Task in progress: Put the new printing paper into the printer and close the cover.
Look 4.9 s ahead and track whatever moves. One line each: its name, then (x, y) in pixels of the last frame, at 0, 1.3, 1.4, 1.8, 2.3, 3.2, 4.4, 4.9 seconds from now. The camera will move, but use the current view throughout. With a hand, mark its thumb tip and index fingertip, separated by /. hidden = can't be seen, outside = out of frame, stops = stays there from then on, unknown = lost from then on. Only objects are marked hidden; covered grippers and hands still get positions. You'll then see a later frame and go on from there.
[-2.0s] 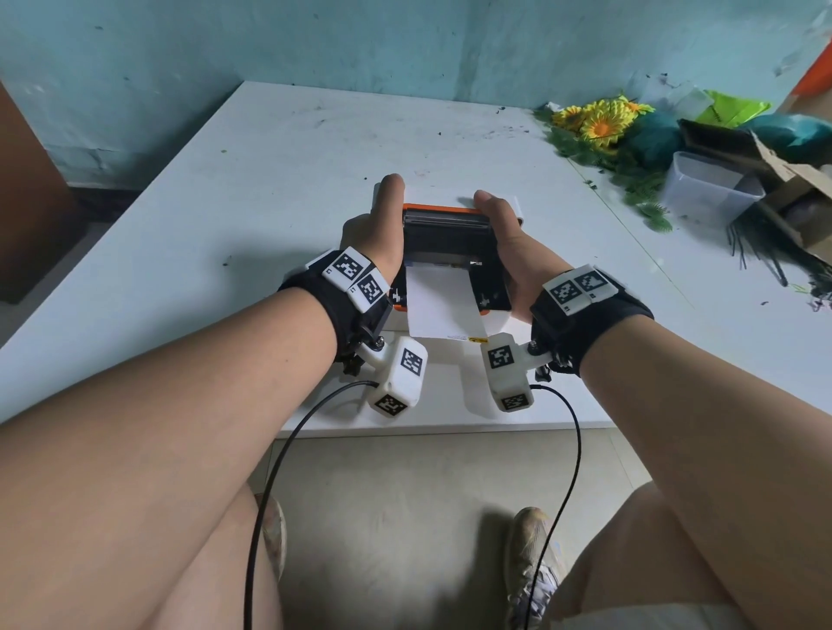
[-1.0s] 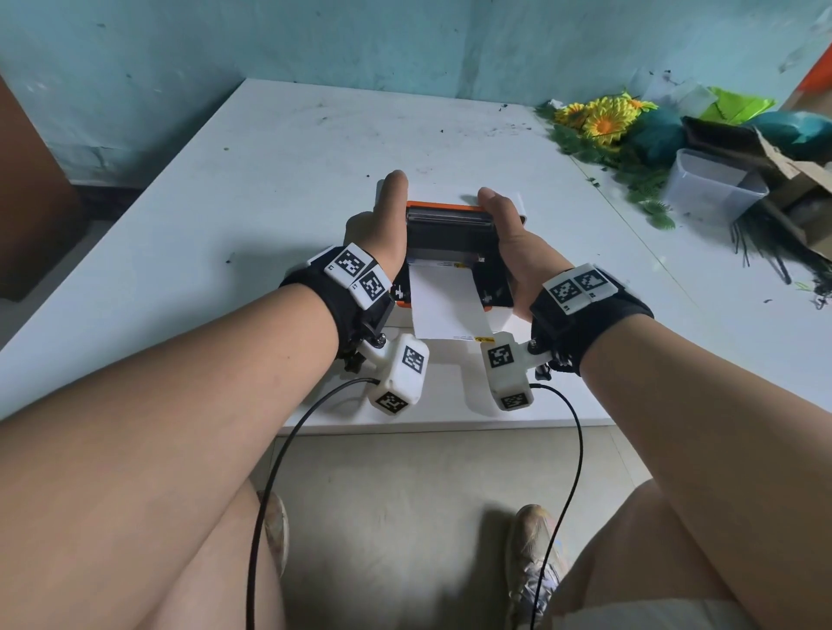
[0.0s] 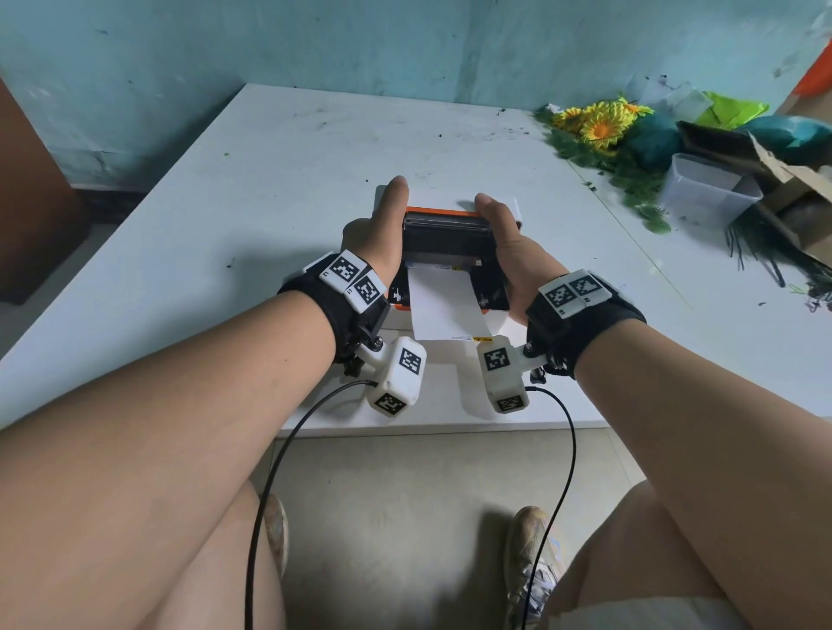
white printing paper strip: (445, 303) (445, 303) (445, 303) (445, 303) (445, 303) (445, 337) (471, 328) (468, 301)
left hand: (402, 176)/(408, 228) (398, 179)/(406, 215) (397, 179)/(404, 215) (408, 186)/(410, 219) (413, 189)/(411, 225) (479, 296)/(456, 296) (469, 334)/(451, 334) (478, 349)/(451, 334)
right hand: (469, 195)/(457, 241) (471, 199)/(456, 224) (471, 199)/(456, 223) (473, 202)/(464, 224) (474, 205)/(465, 224) (490, 215)/(477, 230) (491, 231)/(531, 223) (479, 234)/(492, 263)

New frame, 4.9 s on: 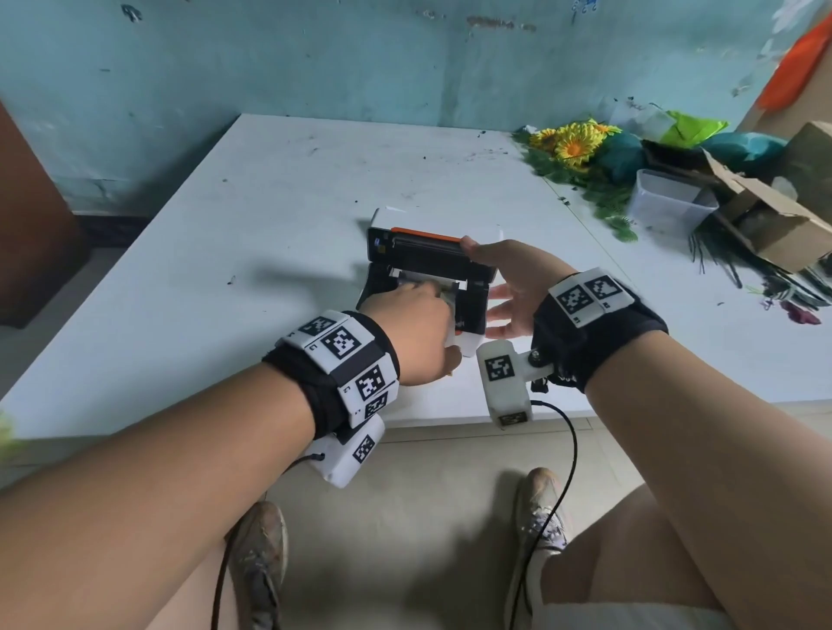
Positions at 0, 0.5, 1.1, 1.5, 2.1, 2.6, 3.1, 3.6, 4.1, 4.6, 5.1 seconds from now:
white printing paper strip: (446, 307) (442, 312) (446, 312) (445, 310) (444, 311) (435, 302) (439, 303) (442, 308) (445, 308) (448, 325) (447, 334)
left hand: (457, 349)/(433, 337) (451, 375)/(440, 316) (434, 375)/(433, 324) (424, 335)/(431, 315) (415, 341)/(432, 319) (408, 324)/(433, 301) (425, 338)/(432, 306) (444, 359)/(437, 302) (437, 346)/(430, 316) (439, 343)/(435, 320) (462, 353)/(436, 322)
right hand: (455, 248)/(469, 273) (460, 235)/(490, 234) (463, 239)/(483, 237) (462, 236)/(480, 238) (465, 245)/(473, 245) (465, 227)/(481, 237) (460, 234)/(470, 237) (464, 251)/(469, 242) (463, 280)/(475, 249) (463, 292)/(477, 256) (464, 309)/(474, 264)

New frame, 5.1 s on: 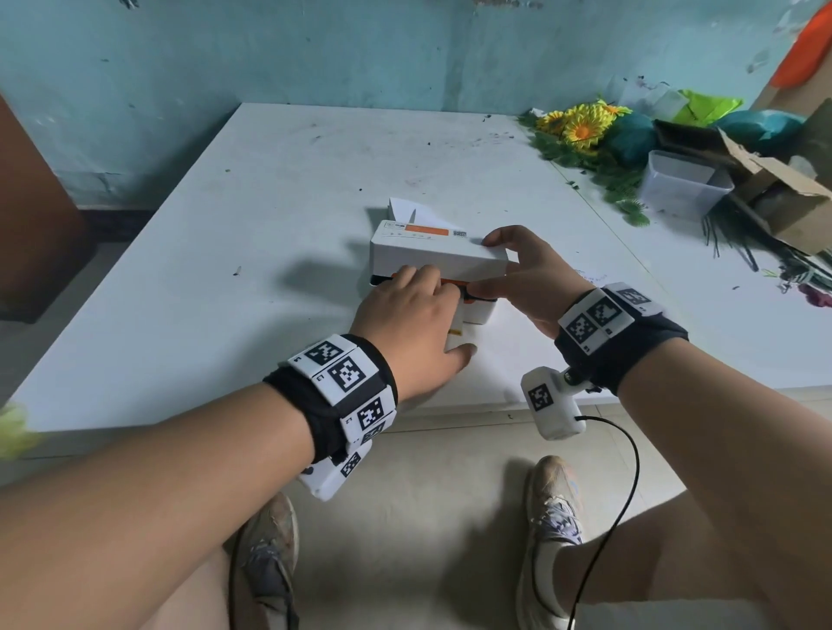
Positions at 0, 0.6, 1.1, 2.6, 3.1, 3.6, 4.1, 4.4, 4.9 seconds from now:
white and orange label printer: (437, 265) (439, 263) (432, 255) (428, 254) stops
white printing paper strip: (456, 322) (436, 295) stops
left hand: (472, 341)/(446, 310) (379, 232)/(367, 251) (379, 220)/(382, 251) (381, 226)/(382, 250) (383, 226)/(383, 248) (381, 227)/(382, 252) (379, 227)/(379, 235) (393, 222)/(376, 244) (396, 222)/(376, 244)
right hand: (474, 297)/(484, 250) (474, 287)/(494, 237) (474, 234)/(469, 240) (485, 244)/(475, 252) (446, 261)/(461, 287) (448, 288)/(458, 292) (472, 238)/(476, 264) (473, 233)/(486, 262) (468, 231)/(473, 236)

